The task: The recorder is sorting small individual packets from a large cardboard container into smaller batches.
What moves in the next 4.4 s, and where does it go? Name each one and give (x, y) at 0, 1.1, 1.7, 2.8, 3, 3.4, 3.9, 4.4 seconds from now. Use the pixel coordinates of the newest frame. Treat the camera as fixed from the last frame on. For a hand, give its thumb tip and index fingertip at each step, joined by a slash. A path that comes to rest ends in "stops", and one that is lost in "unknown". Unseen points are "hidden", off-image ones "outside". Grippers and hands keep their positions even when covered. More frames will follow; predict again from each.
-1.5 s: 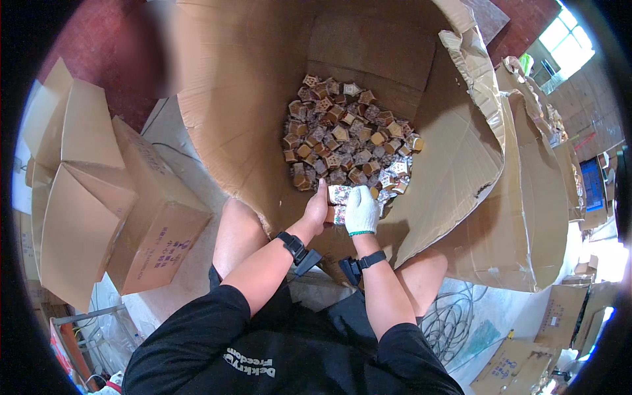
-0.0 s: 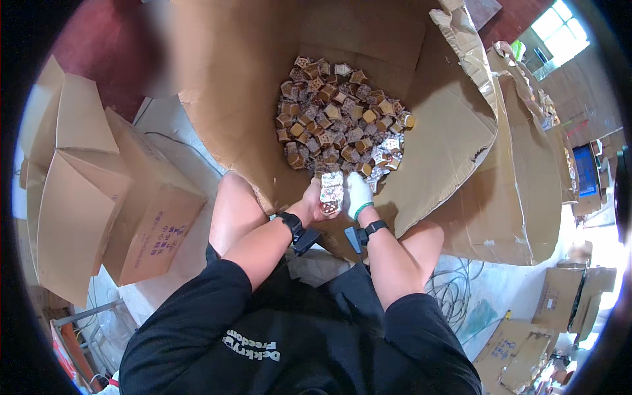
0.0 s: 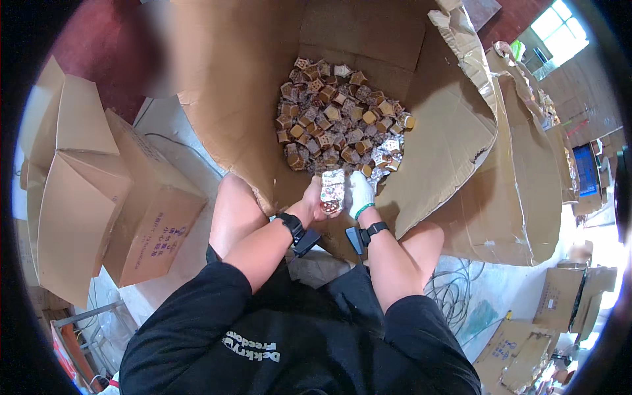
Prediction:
large open cardboard container: (336, 99) (336, 99) (338, 102) (338, 101) (318, 118) (333, 118) (331, 118) (324, 122)
bunch of small gingerbread house pieces: (333, 192) (561, 135) hidden hidden hidden hidden hidden hidden
left hand: (323, 175)/(344, 181) (335, 228)/(325, 221) (325, 258)/(321, 249) (310, 235)/(310, 233) (300, 243)/(300, 239) (290, 244)/(288, 229) (277, 241)/(276, 237) (317, 238)/(300, 243)
right hand: (353, 175)/(348, 179) (555, 134)/(565, 120) (433, 30)/(459, 14) (481, 93)/(485, 87) (505, 117)/(506, 101) (522, 139)/(532, 127) (460, 115)/(487, 104) (341, 231)/(347, 228)

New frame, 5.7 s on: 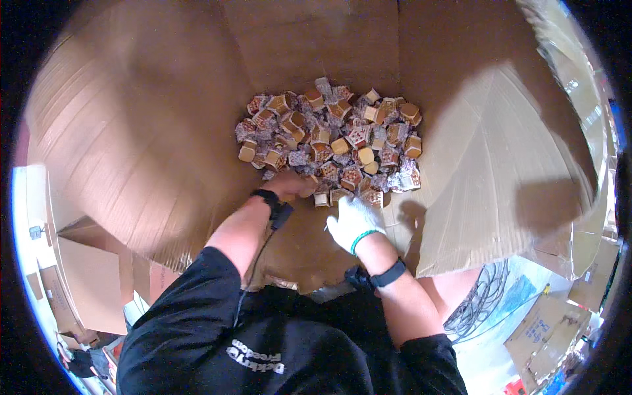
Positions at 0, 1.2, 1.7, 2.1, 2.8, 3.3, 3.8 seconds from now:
bunch of small gingerbread house pieces: hidden (323, 210) (304, 220) (301, 217) (309, 224) (304, 226) (304, 227)
left hand: (311, 186)/(300, 181) (297, 222)/(304, 204) (293, 223)/(286, 195) (278, 202)/(297, 197) (283, 204)/(305, 207) (279, 206)/(296, 215) (281, 206)/(308, 214)
right hand: (327, 215)/(342, 204) (347, 190)/(336, 190) (326, 202)/(323, 197) (319, 210)/(319, 198) (313, 206)/(322, 209) (315, 199)/(316, 210) (319, 196)/(316, 211)

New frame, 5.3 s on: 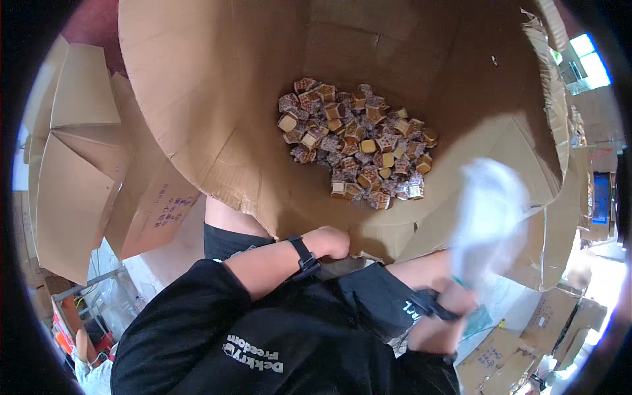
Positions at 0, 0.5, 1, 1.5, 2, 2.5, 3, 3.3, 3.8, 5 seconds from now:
bunch of small gingerbread house pieces: hidden hidden (362, 175) (356, 188) (354, 178) (356, 177) (358, 197) (356, 197) (355, 199) (351, 206)
left hand: (340, 251)/(337, 248) (339, 276)/(339, 278) (345, 207)/(340, 201) (351, 178)/(359, 179) (334, 162)/(351, 162) (339, 162)/(360, 166) (356, 185)/(355, 178) (341, 174)/(348, 182) (340, 173)/(344, 190) (335, 182)/(349, 201)
right hand: (481, 197)/(479, 181) (332, 191)/(355, 184) (351, 175)/(355, 176) (354, 198)/(360, 176) (348, 192)/(364, 164) (342, 197)/(368, 162) (377, 175)/(375, 184) (377, 174)/(375, 181) (382, 173)/(370, 182) (370, 177)/(360, 181)

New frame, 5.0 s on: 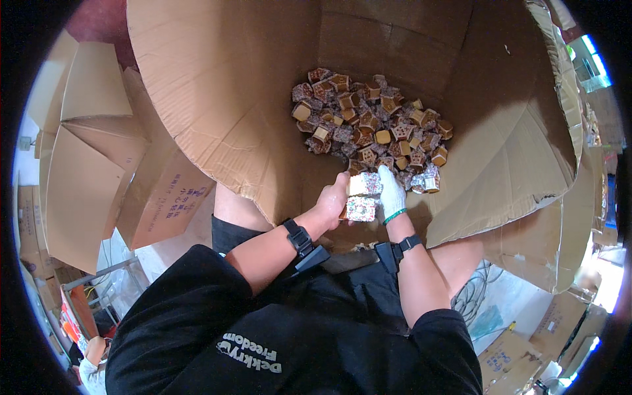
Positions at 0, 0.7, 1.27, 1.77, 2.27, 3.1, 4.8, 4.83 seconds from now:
bunch of small gingerbread house pieces: (363, 197) (363, 199) (353, 175) (353, 177) (349, 189) (560, 252) hidden hidden
left hand: (347, 171)/(362, 191) (346, 174)/(361, 192) (329, 153)/(347, 160) (333, 151)/(363, 152) (339, 155)/(366, 162) (351, 192)/(349, 183) (366, 204)/(362, 188) (367, 202)/(359, 188)
right hand: (384, 168)/(373, 172) (376, 171)/(365, 174) (388, 164)/(395, 162) (349, 213)/(394, 147) (336, 224)/(373, 157) (565, 262)/(573, 226) (387, 180)/(394, 175) (399, 182)/(406, 180)

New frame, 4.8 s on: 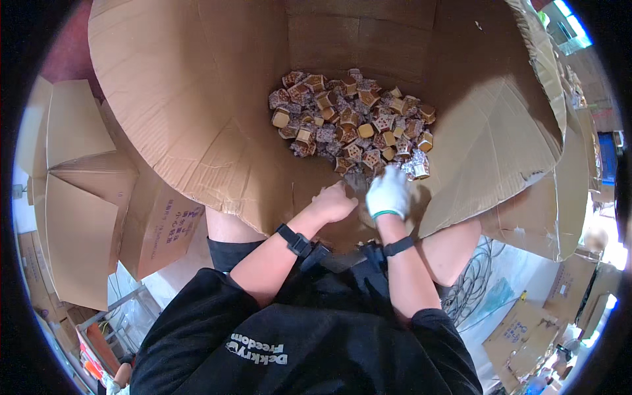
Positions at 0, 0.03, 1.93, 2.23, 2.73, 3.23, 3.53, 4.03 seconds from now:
bunch of small gingerbread house pieces: hidden hidden hidden hidden hidden (373, 134) (363, 153) (344, 154)
left hand: (356, 202)/(349, 186) (356, 199)/(346, 186) (419, 246)/(398, 241) (347, 237)/(344, 235) (367, 241)/(368, 236) (367, 152)/(369, 159) (350, 153)/(348, 156) (327, 148)/(353, 147)
right hand: (372, 175)/(379, 169) (384, 174)/(391, 172) (361, 178)/(375, 182) (383, 145)/(399, 137) (377, 151)/(382, 123) (369, 135)/(390, 116) (367, 177)/(401, 146) (342, 182)/(344, 152)

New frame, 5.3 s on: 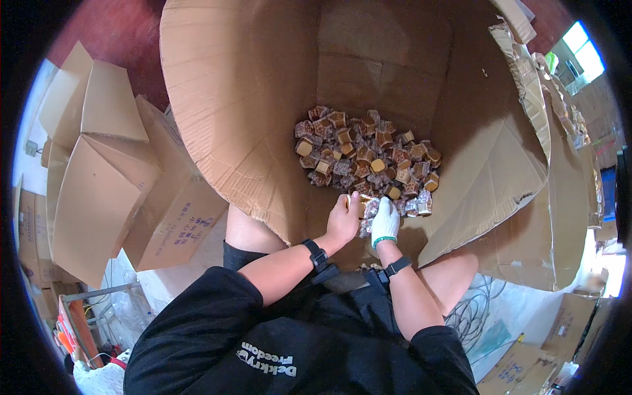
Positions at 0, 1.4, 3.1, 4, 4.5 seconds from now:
bunch of small gingerbread house pieces: (368, 213) (597, 216) hidden hidden hidden
bunch of small gingerbread house pieces: hidden hidden (375, 188) (365, 186) (374, 220)
left hand: (355, 195)/(352, 206) (372, 222)/(366, 227) (381, 218)/(373, 217) (372, 202)/(369, 189) (376, 233)/(370, 216)
right hand: (388, 197)/(383, 205) (591, 223)/(604, 227) (394, 177)/(398, 176) (371, 213)/(375, 200) (387, 193)/(387, 198)

